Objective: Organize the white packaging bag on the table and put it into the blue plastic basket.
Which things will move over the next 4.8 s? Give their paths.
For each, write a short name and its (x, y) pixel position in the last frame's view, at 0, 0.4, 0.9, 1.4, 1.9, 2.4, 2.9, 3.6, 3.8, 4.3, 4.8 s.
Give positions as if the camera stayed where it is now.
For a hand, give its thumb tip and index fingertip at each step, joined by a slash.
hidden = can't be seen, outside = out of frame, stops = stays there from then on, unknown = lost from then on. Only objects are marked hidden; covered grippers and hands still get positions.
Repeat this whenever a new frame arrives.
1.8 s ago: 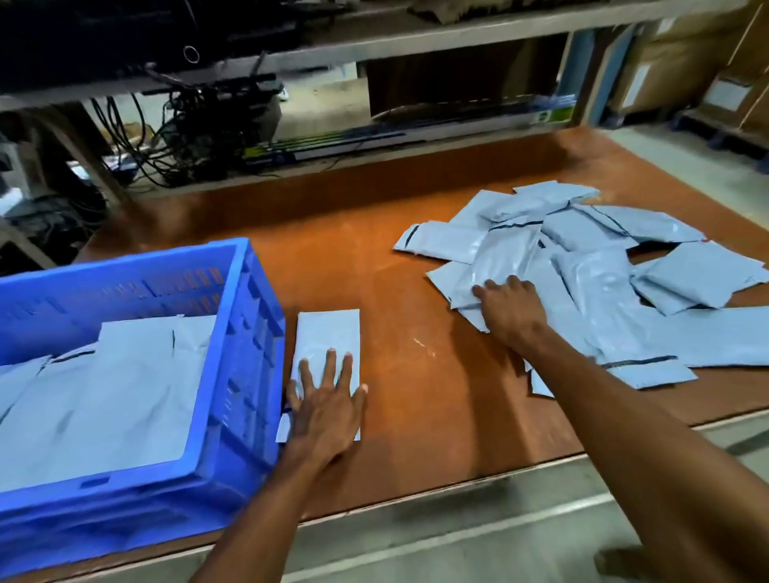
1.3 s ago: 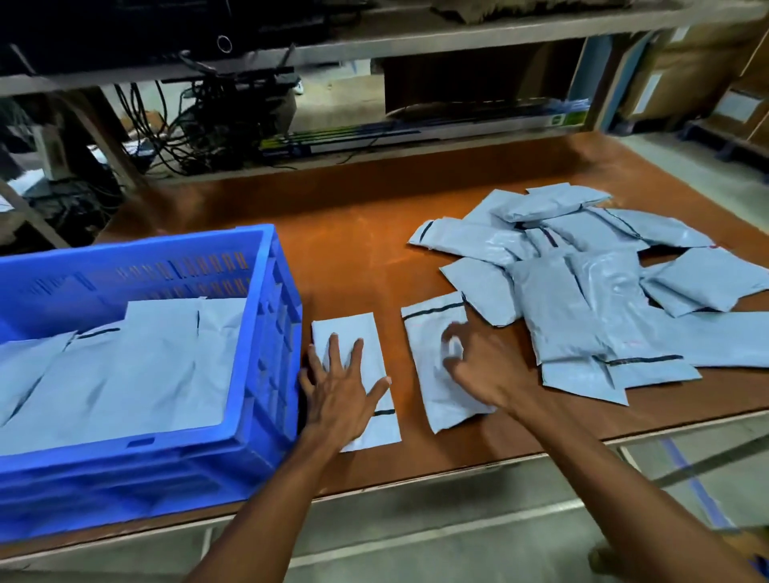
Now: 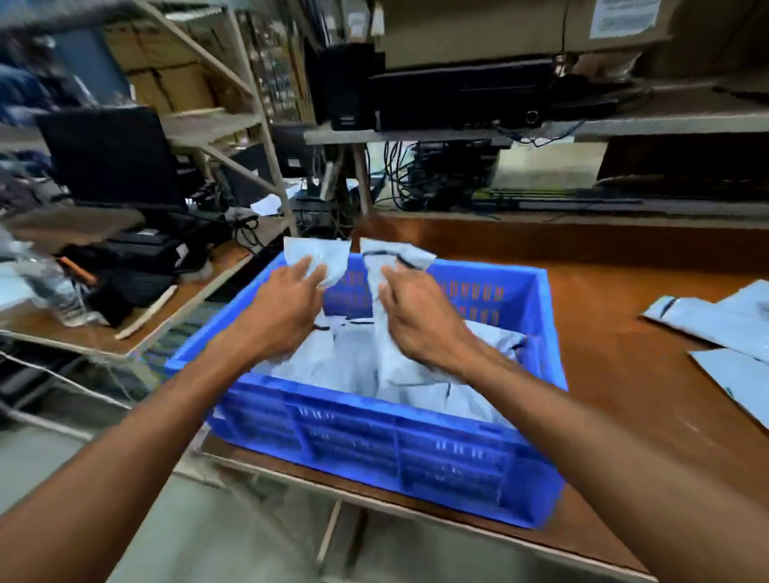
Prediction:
white packaging bag: (306, 307) (303, 341) (292, 337) stops
white packaging bag: (402, 319) (350, 360) (351, 353) stops
white packaging bag: (739, 382) (739, 382) (739, 382) (739, 382) (739, 382) (737, 393) (630, 443) (655, 406) (584, 248) (416, 350) (412, 362)
white packaging bag: outside outside outside outside outside outside outside (753, 447) (713, 271) (486, 359) (494, 370)
left hand: (315, 296)/(308, 292) (317, 343)/(314, 314) (320, 319)/(321, 290) (694, 364)/(678, 328) outside outside (671, 457)/(640, 418) (703, 436)/(686, 381) (629, 266)/(611, 193) (438, 350)/(423, 318) (461, 317)/(448, 291)
right hand: (386, 291)/(389, 298) (329, 338)/(344, 326) (344, 318)/(357, 302) (728, 341)/(708, 336) outside outside (743, 480)/(739, 443) (716, 434)/(713, 387) (695, 267)/(705, 210) (472, 359)/(476, 333) (489, 315)/(489, 296)

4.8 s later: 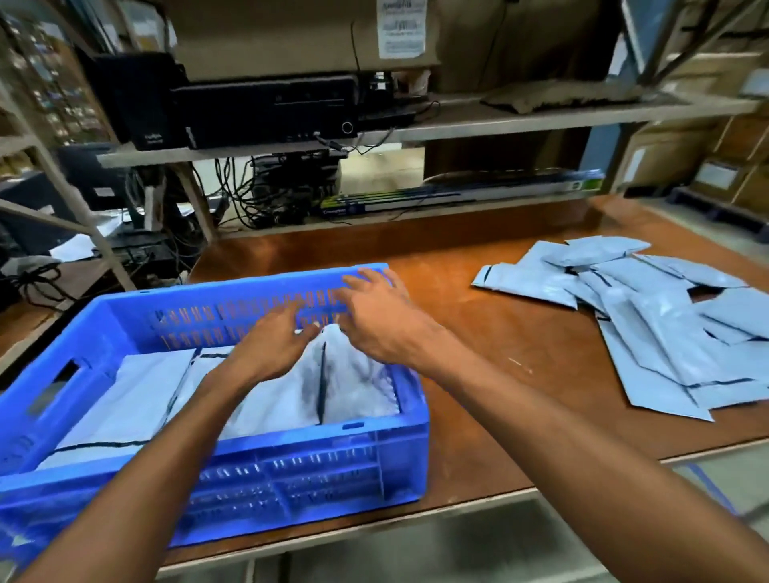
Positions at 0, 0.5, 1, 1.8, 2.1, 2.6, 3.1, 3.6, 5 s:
white packaging bag: (526, 282) (526, 282) (523, 280) (491, 375) (481, 390) (478, 314) (190, 364) (219, 388) hidden
white packaging bag: (679, 343) (679, 343) (669, 347) (594, 399) (591, 414) (550, 326) (274, 343) (283, 378) hidden
left hand: (317, 325)/(302, 302) (575, 339)/(554, 319) (580, 299)/(559, 274) (533, 399)/(521, 405) (524, 420)/(507, 384) (506, 325)/(502, 283) (201, 351)/(190, 318) (211, 397)/(225, 362) (665, 370)/(640, 348)
right hand: (340, 317)/(339, 298) (626, 343)/(620, 320) (634, 339)/(630, 322) (555, 398)/(547, 382) (551, 412)/(542, 381) (542, 310)/(534, 282) (254, 313)/(271, 314) (254, 393)/(267, 355) (708, 377)/(703, 369)

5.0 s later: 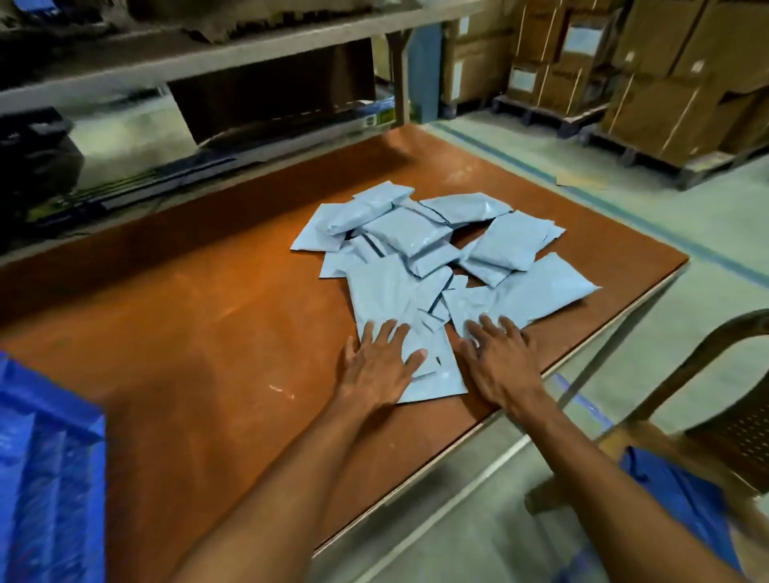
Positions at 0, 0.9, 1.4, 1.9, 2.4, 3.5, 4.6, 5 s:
white packaging bag: (384, 307) (192, 464) (193, 469) outside outside outside stops
white packaging bag: (523, 298) (355, 382) (349, 411) (224, 334) outside outside stops
white packaging bag: (435, 375) (435, 375) (435, 375) (435, 375) (435, 375) (435, 375) (229, 457) (205, 478)
white packaging bag: hidden (306, 307) (306, 307) (306, 307) (306, 307) (306, 307) (325, 305) (335, 396)
left hand: (423, 348)/(408, 322) (228, 475)/(212, 435) (224, 469)/(214, 432) outside outside outside (256, 492)/(244, 443) (231, 484)/(203, 437)
right hand: (466, 338)/(468, 325) (323, 409)/(325, 371) (323, 429)/(329, 381) (187, 353)/(207, 295) outside outside (312, 350)/(330, 356) (320, 420)/(337, 408)

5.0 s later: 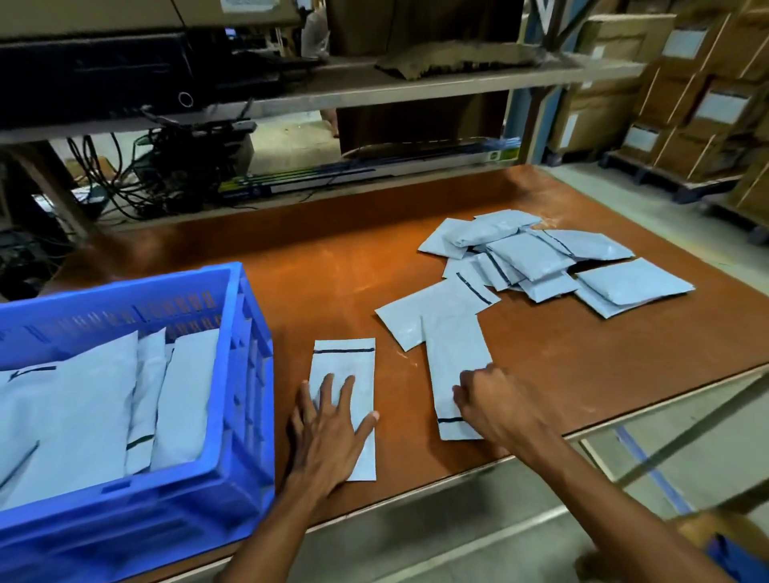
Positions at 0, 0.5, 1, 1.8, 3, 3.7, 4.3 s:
white packaging bag: (342, 406) (340, 425) (338, 428) (18, 325) (98, 404) stops
white packaging bag: (459, 370) (430, 424) (421, 427) (123, 345) (172, 391) stops
white packaging bag: (433, 304) (433, 304) (433, 304) (433, 304) (433, 304) (419, 315) (353, 412)
white packaging bag: (490, 228) (490, 228) (490, 228) (490, 228) (490, 228) (474, 238) (399, 316)
white packaging bag: (531, 256) (531, 256) (531, 256) (531, 256) (531, 256) (506, 280) (519, 327)
white packaging bag: (586, 245) (586, 245) (586, 245) (586, 245) (586, 245) (573, 237) (524, 265)
left hand: (375, 410)/(348, 374) (367, 428)/(358, 393) (355, 439)/(354, 403) (33, 332)/(37, 294) (434, 336)/(427, 311) (437, 328)/(431, 305) (381, 419)/(349, 382)
right hand: (451, 382)/(460, 379) (402, 438)/(408, 394) (384, 430)/(404, 387) (82, 338)/(99, 305) (537, 327)/(533, 307) (489, 288)/(495, 272) (428, 383)/(437, 370)

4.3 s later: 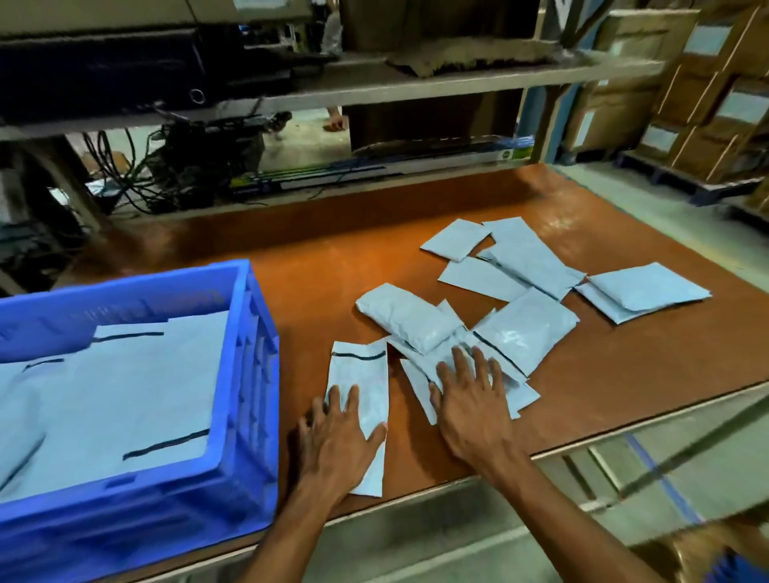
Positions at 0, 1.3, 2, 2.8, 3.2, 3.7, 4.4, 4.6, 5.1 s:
white packaging bag: (357, 411) (333, 397) outside outside outside stops
white packaging bag: (405, 316) (394, 320) (165, 227) (33, 406) (10, 406) stops
white packaging bag: (442, 367) (443, 344) (443, 344) (443, 344) (435, 350) (424, 357) (336, 405) (337, 400) (321, 294)
white packaging bag: hidden hidden hidden hidden hidden (477, 422) (430, 398) (428, 397) (398, 291)
left hand: (384, 419)/(354, 381) (352, 405)/(349, 382) outside outside (101, 318)/(117, 286) (477, 411)/(451, 370) (372, 418)/(356, 381) (375, 417)/(359, 382) (341, 321)/(335, 278)
right hand: (433, 384)/(442, 371) (385, 344)/(382, 310) (126, 243)/(135, 202) outside (165, 273)/(167, 266) (490, 398)/(480, 387) (415, 406)/(419, 368) (398, 412)/(400, 368) (395, 294)/(400, 260)

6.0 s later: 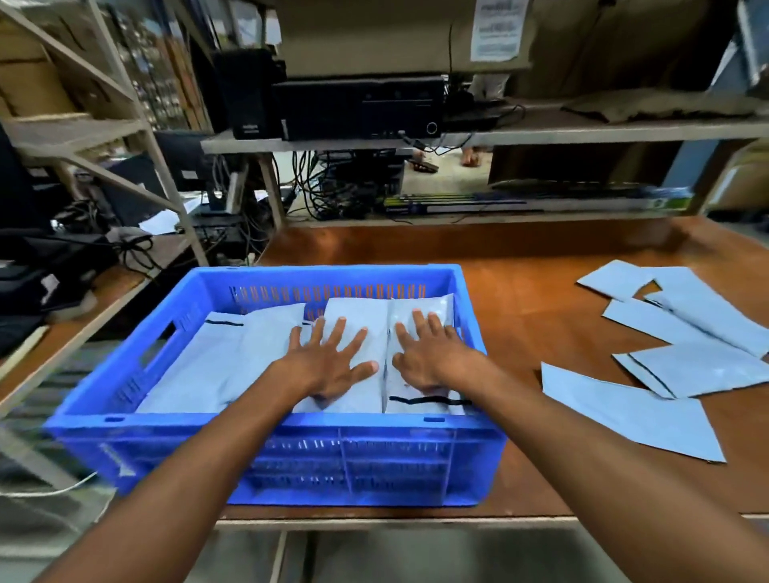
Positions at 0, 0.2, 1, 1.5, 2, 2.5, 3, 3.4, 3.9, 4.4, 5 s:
white packaging bag: (631, 411) (631, 411) (638, 403) (563, 439) (559, 446) (551, 457) (423, 230) (171, 347) (190, 360) (185, 359) hidden
white packaging bag: (694, 368) (694, 368) (699, 369) (676, 395) (662, 429) (666, 433) (545, 238) (274, 318) (317, 356) (318, 377) hidden
left hand: (373, 363)/(363, 328) (369, 363)/(361, 328) (662, 442)/(661, 410) (582, 447)/(564, 413) (603, 444)/(590, 399) (570, 441)/(557, 423) (419, 178)/(420, 138) (205, 295)/(205, 279) (235, 357)/(245, 333) (393, 283)/(387, 260) (683, 333)/(661, 307)
right hand: (394, 356)/(397, 320) (400, 359)/(402, 328) (669, 373)/(666, 362) (665, 418)/(680, 435) (635, 421)/(636, 385) (657, 427)/(632, 394) (527, 228)/(527, 185) (257, 300)/(266, 290) (279, 357)/(298, 330) (464, 272)/(459, 259) outside

